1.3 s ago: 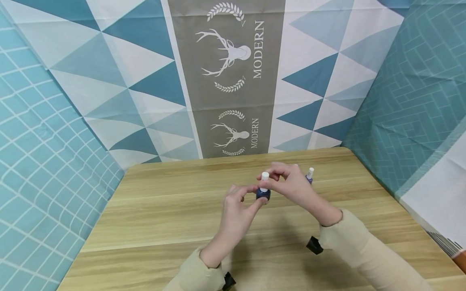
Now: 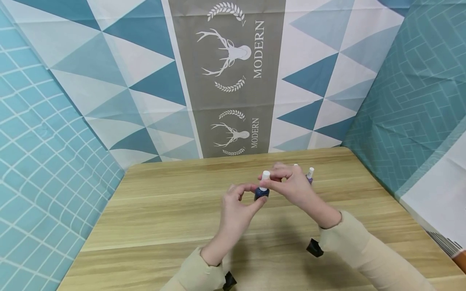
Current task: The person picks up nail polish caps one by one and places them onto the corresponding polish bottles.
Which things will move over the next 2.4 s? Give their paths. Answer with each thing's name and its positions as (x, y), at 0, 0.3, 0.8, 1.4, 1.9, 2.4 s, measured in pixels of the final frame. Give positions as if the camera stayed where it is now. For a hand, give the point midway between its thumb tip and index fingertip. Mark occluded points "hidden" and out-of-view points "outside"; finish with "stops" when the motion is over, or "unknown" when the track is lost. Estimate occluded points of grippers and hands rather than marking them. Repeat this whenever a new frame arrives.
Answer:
dark blue nail polish bottle: (262, 193) (262, 192) (263, 189) (291, 171) (299, 176) (300, 186)
white nail polish cap: (265, 179) (265, 179) (266, 174) (294, 158) (302, 166) (302, 177)
left hand: (261, 195) (260, 194) (260, 189) (226, 176) (210, 188) (202, 197)
right hand: (255, 184) (254, 182) (262, 172) (292, 158) (299, 165) (300, 176)

